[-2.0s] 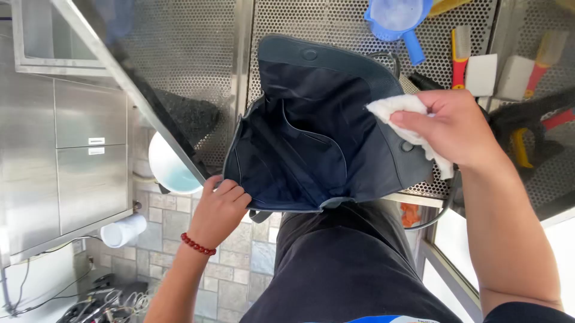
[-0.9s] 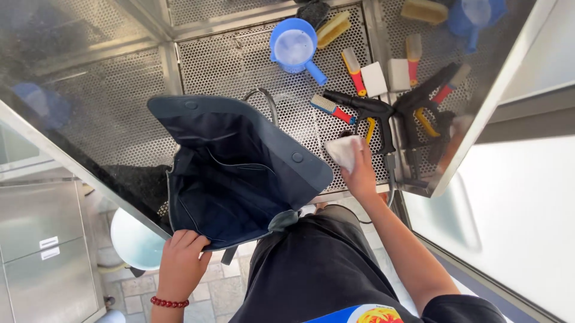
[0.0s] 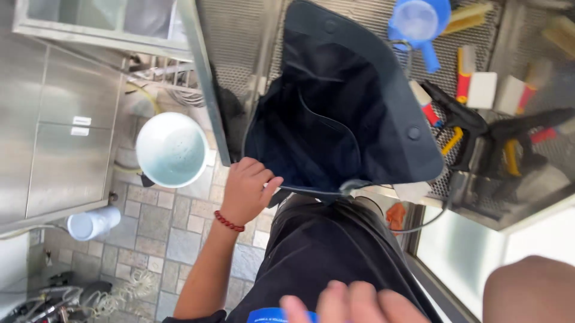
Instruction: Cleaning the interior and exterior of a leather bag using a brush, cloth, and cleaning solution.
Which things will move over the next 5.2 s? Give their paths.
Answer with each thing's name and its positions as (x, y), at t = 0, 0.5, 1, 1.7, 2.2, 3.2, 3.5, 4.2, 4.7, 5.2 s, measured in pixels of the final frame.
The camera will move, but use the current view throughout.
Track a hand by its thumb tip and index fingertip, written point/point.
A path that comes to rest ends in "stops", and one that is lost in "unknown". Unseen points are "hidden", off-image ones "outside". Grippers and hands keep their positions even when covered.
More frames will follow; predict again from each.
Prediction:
dark navy leather bag: (332, 112) (339, 113) (347, 109) (353, 97) (337, 114) (334, 137) (307, 133) (314, 123) (313, 122) (308, 117)
blue scrub brush with red handle: (425, 104) (425, 104) (425, 104) (425, 104) (425, 104) (425, 104) (425, 104) (407, 98) (426, 23) (399, 17)
left hand: (281, 181)/(271, 183) (270, 183)/(276, 173) (295, 201)/(285, 191) (296, 113)/(311, 85) (306, 59)/outside (275, 99)/(276, 88) (265, 81)/(255, 75) (260, 114)/(262, 94) (264, 126)/(263, 100) (264, 133)/(260, 109)
right hand: (304, 301)/(288, 289) (335, 124)/(337, 117) (357, 103)/(349, 96) (342, 160)/(331, 148) (331, 168)/(319, 160) (342, 163)/(325, 152) (338, 167)/(325, 154) (409, 115)/(417, 106) (435, 39)/(436, 33) (399, 30)/(404, 26)

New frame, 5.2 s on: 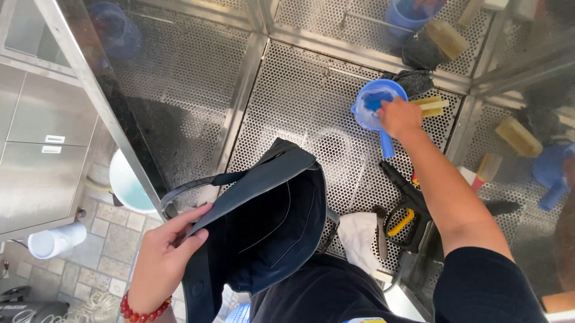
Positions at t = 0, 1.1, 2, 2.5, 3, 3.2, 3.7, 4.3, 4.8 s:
dark navy leather bag: (256, 220) (248, 237) (243, 258) (238, 255) (258, 255) (256, 259) (250, 257) (252, 253) (252, 247)
blue scrub brush with red handle: (380, 101) (393, 105) (392, 118) (366, 211) hidden hidden hidden (232, 277) (235, 273)
left hand: (205, 237)/(207, 209) (186, 236)/(204, 215) (192, 252)/(212, 222) (210, 256)/(219, 239) (218, 261)/(228, 244) (209, 261)/(220, 243) (207, 270)/(218, 252) (199, 270)/(210, 252) (211, 266)/(222, 249)
right hand: (379, 113)/(385, 108) (407, 109)/(409, 103) (414, 116)/(414, 113) (410, 218)/(405, 211) (248, 216)/(250, 203) (263, 207)/(264, 198) (255, 208)/(256, 199) (249, 260)/(253, 251) (239, 255)/(242, 242)

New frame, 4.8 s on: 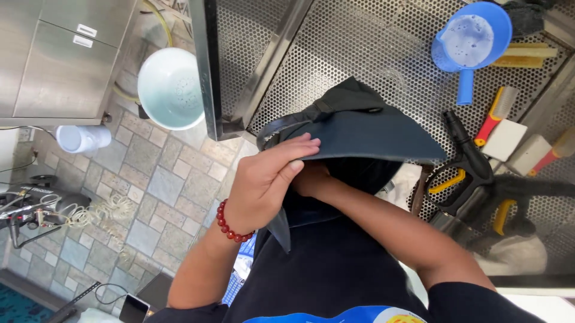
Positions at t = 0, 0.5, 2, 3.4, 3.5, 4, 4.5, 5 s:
dark navy leather bag: (346, 148) (340, 142) (338, 148) (374, 151) (368, 152) (367, 157) (349, 140) (345, 138)
blue scrub brush with red handle: (301, 182) (307, 180) hidden hidden hidden hidden (381, 153) (461, 98)
left hand: (296, 161)/(310, 146) (290, 150)/(306, 133) (301, 156)/(312, 138) (304, 154)/(316, 138) (300, 152)/(311, 134) (306, 145)/(317, 127) (282, 121)/(289, 103) (279, 140)/(286, 120)
right hand: (287, 175)/(290, 164) (317, 172)/(318, 164) (327, 204)/(334, 203) (280, 158)/(279, 169) (299, 133)/(292, 141) (324, 118)/(312, 126) (392, 168)/(392, 156) (473, 122)/(478, 106)

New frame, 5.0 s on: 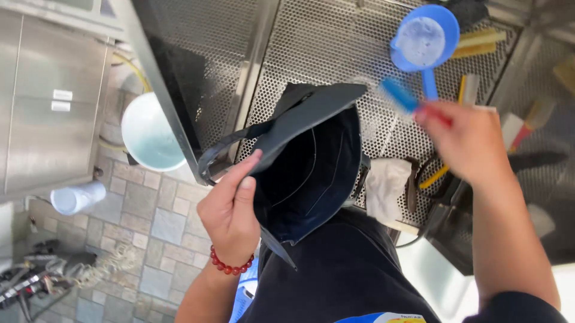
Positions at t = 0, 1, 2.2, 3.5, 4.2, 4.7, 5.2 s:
dark navy leather bag: (305, 161) (259, 143) (299, 148) (289, 176) (318, 173) (308, 193) (308, 190)
blue scrub brush with red handle: (407, 100) hidden (306, 157) (302, 121) (309, 123) (413, 21) (412, 24)
left hand: (246, 176)/(249, 156) (240, 170)/(245, 152) (233, 152)/(254, 130) (263, 146)/(266, 133) (275, 137)/(272, 137) (285, 142)/(291, 136) (295, 151)/(307, 145)
right hand: (422, 119)/(424, 104) (321, 169)/(321, 163) (329, 153)/(333, 152) (331, 139)/(328, 132) (332, 140)/(337, 130) (417, 45)/(428, 29) (421, 38)/(422, 33)

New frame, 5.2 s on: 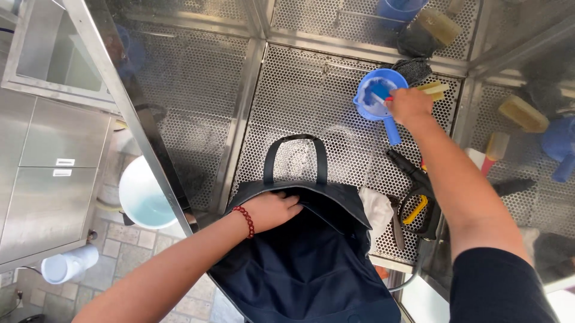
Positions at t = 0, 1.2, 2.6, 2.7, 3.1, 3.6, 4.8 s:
dark navy leather bag: (301, 251) (303, 238) (299, 253) (301, 253) (301, 251) (309, 248) (299, 253)
blue scrub brush with red handle: (380, 92) (424, 66) hidden hidden hidden hidden hidden
left hand: (286, 213)/(296, 206) (276, 199)/(285, 198) (274, 209)/(278, 206) (278, 211)/(281, 208) (277, 207)/(281, 204) (282, 208)/(285, 205) (281, 211)/(283, 207)
right hand: (390, 104)/(390, 99) (438, 83)/(433, 84) (294, 222)/(298, 223) (285, 223)/(289, 224) (279, 228)/(281, 228) (259, 223)/(259, 227) (293, 238)/(298, 238)

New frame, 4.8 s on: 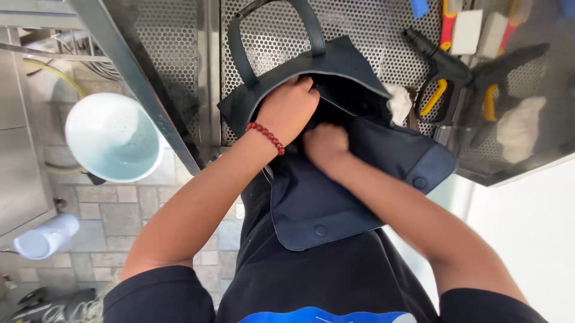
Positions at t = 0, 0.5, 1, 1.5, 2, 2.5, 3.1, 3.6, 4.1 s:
dark navy leather bag: (337, 144) (333, 144) (335, 135) (329, 134) (329, 136) (327, 135) (333, 138) stops
blue scrub brush with red handle: hidden hidden (337, 128) hidden hidden hidden hidden (328, 138) hidden
left hand: (306, 101)/(306, 98) (306, 93)/(309, 74) (309, 100)/(314, 84) (322, 103)/(322, 86) (318, 98)/(321, 82) (300, 103)/(310, 79) (298, 104)/(316, 78) (290, 112)/(317, 81) (292, 113)/(318, 76)
right hand: (314, 140)/(318, 140) (313, 162)/(310, 159) (345, 145)/(347, 137) (342, 130)/(346, 131) (320, 115)/(327, 113) (316, 119)/(320, 116) (286, 126)/(290, 122) (346, 152)/(347, 148) (294, 148)/(293, 147)

